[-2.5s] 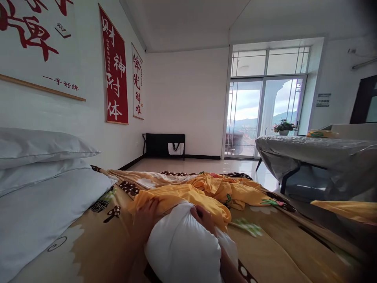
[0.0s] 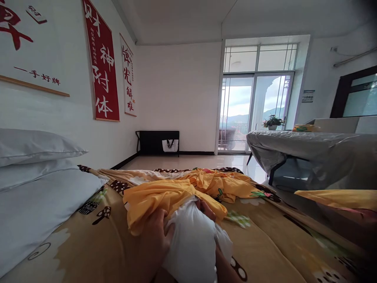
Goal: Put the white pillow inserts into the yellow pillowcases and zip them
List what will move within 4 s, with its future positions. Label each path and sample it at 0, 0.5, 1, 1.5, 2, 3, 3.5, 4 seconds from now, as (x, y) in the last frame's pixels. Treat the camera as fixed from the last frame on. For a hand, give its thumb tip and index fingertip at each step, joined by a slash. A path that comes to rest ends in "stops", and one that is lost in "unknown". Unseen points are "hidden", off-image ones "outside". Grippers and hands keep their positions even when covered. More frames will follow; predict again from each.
white pillow insert: hidden hidden (188, 263) (180, 264) (174, 256) (160, 234) (171, 244) (180, 252)
yellow pillowcase: (165, 197) (165, 201) (166, 205) (166, 203) (163, 201) (154, 194) (158, 210) (172, 198)
left hand: (171, 223)/(169, 220) (162, 230)/(166, 239) (172, 237)/(166, 229) (149, 232)/(152, 232) (136, 231)/(140, 232) (150, 203)/(147, 205) (177, 246)/(184, 249) (163, 229)/(173, 223)

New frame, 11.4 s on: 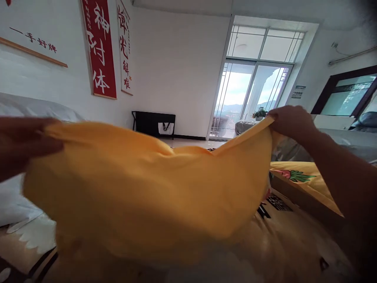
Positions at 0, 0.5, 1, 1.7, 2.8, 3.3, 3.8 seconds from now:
white pillow insert: hidden hidden (180, 189) (175, 167) hidden hidden hidden
yellow pillowcase: (156, 193) (164, 202) (174, 215) (173, 199) (168, 214) (172, 208) (170, 206)

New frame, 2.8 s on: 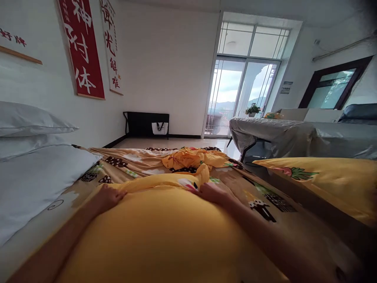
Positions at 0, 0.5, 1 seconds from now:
yellow pillowcase: (165, 232) (169, 224) (167, 220)
left hand: (125, 194)/(121, 200) (118, 184)/(118, 187) (132, 182)/(127, 191)
right hand: (191, 188)/(201, 197) (195, 181)/(204, 186) (201, 182)/(206, 187)

